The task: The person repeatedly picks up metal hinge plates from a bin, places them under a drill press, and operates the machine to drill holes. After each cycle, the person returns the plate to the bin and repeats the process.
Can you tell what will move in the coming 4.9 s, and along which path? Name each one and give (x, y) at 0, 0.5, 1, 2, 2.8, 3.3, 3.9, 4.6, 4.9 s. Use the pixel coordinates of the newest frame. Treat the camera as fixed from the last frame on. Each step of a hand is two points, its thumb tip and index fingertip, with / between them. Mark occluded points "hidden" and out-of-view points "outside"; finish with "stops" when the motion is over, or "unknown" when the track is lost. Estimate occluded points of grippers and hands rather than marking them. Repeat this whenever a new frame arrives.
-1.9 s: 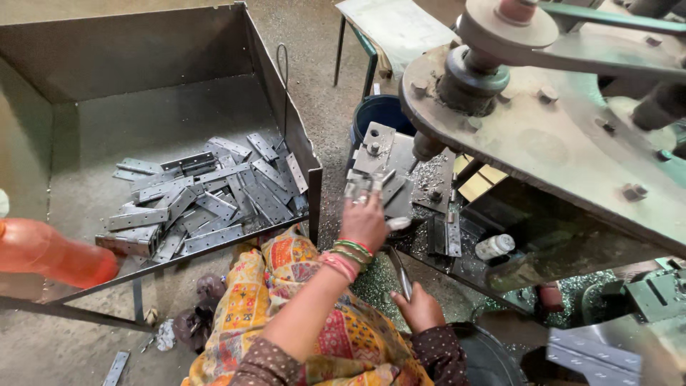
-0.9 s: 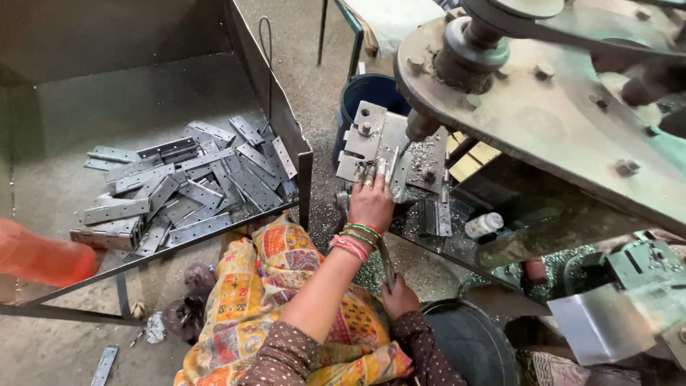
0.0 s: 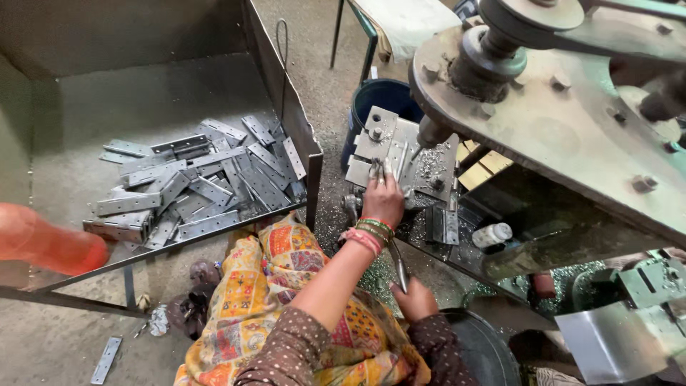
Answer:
steel hinge plate: (401, 166) (402, 160) (404, 147) (407, 138) stops
steel hinge plate: (207, 225) (207, 225) (207, 225) (207, 225) (214, 219) (229, 206) (378, 171) (375, 168) (371, 170)
drill press metal lever handle: (400, 268) (399, 271) (392, 271) (391, 271) (422, 266) (415, 271) (398, 268) stops
left hand: (395, 189)/(390, 183) (393, 187)/(390, 182) (393, 185)/(392, 179) (396, 172)/(394, 167) (218, 223)/(199, 207) (212, 212)/(217, 199) (352, 187)/(353, 174) (365, 185)/(362, 174) (366, 180)/(352, 166)
right hand: (392, 287)/(405, 289) (390, 287)/(404, 286) (387, 288)/(400, 280) (384, 282)/(397, 275) (411, 280)/(426, 289) (404, 285)/(418, 293) (389, 282)/(404, 289) stops

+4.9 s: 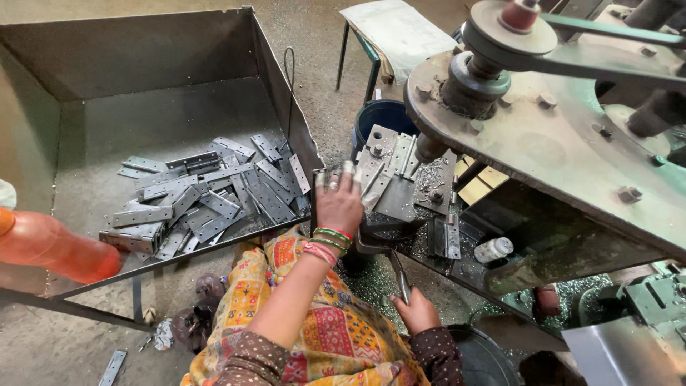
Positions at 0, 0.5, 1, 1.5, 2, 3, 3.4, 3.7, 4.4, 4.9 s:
steel hinge plate: (372, 184) (401, 190) (398, 190) (400, 181) (403, 170) (400, 192) (397, 208) (396, 217) (393, 189) (400, 191)
drill press metal lever handle: (403, 281) (406, 279) (394, 289) (390, 290) (391, 291) (402, 284) (400, 282) (400, 282) (401, 282) (389, 290)
left hand: (368, 195)/(355, 182) (395, 213)/(392, 204) (391, 215)/(388, 206) (392, 205)/(388, 192) (395, 196)/(394, 189) (391, 219)/(389, 209) (385, 225)/(385, 209) (393, 221)/(390, 213) (382, 198)/(374, 187) (393, 210)/(390, 198)
right hand: (392, 296)/(409, 304) (397, 295)/(415, 301) (388, 302)/(400, 298) (383, 302)/(395, 298) (384, 304)/(395, 299) (393, 297)/(409, 305) (392, 295)/(410, 303) (392, 295)/(406, 301) (390, 295)/(407, 302) (386, 303)/(397, 300)

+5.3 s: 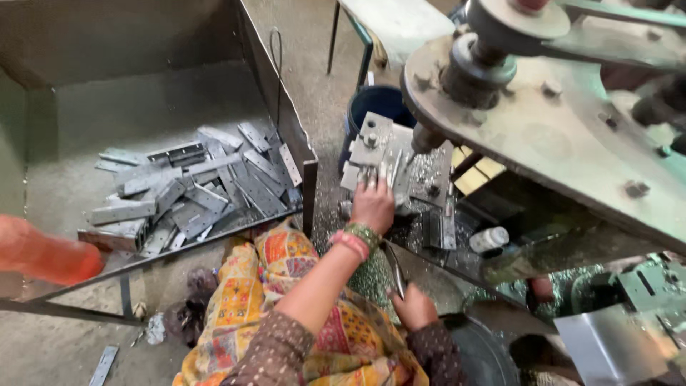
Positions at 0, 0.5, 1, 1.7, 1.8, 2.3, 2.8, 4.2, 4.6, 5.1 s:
steel hinge plate: (394, 175) (397, 168) (396, 161) (407, 140) (407, 140) (407, 140) (407, 140) (402, 136) (404, 126) hidden
steel hinge plate: (121, 212) (121, 212) (121, 212) (121, 212) (121, 212) (121, 212) (176, 177) (392, 183) (395, 168) (397, 160)
drill press metal lever handle: (398, 276) (394, 279) (389, 280) (399, 274) (411, 271) (434, 266) (431, 268) (385, 282) (394, 280) (398, 276)
left hand: (386, 198)/(383, 191) (387, 196)/(385, 190) (387, 192)/(386, 186) (368, 197)/(368, 189) (317, 203)/(317, 187) (197, 196)/(171, 177) (185, 176)/(173, 167) (391, 202)/(385, 189) (388, 192)/(383, 183) (389, 187)/(388, 180)
right hand: (389, 294)/(405, 296) (387, 294)/(401, 288) (383, 295)/(395, 294) (390, 291)/(403, 277) (398, 285)/(414, 279) (416, 279)/(431, 275) (417, 285)/(434, 286) (379, 294)/(390, 288) (388, 294)/(400, 293) (390, 295)/(404, 297)

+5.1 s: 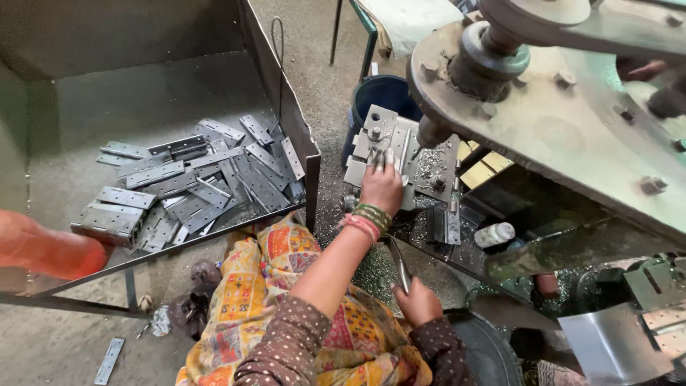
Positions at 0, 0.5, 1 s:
steel hinge plate: (403, 153) (404, 148) (407, 137)
left hand: (394, 181)/(393, 173) (391, 173)/(391, 172) (392, 164)/(391, 162)
right hand: (395, 289)/(408, 291) (392, 290)/(406, 293) (384, 289)/(395, 282)

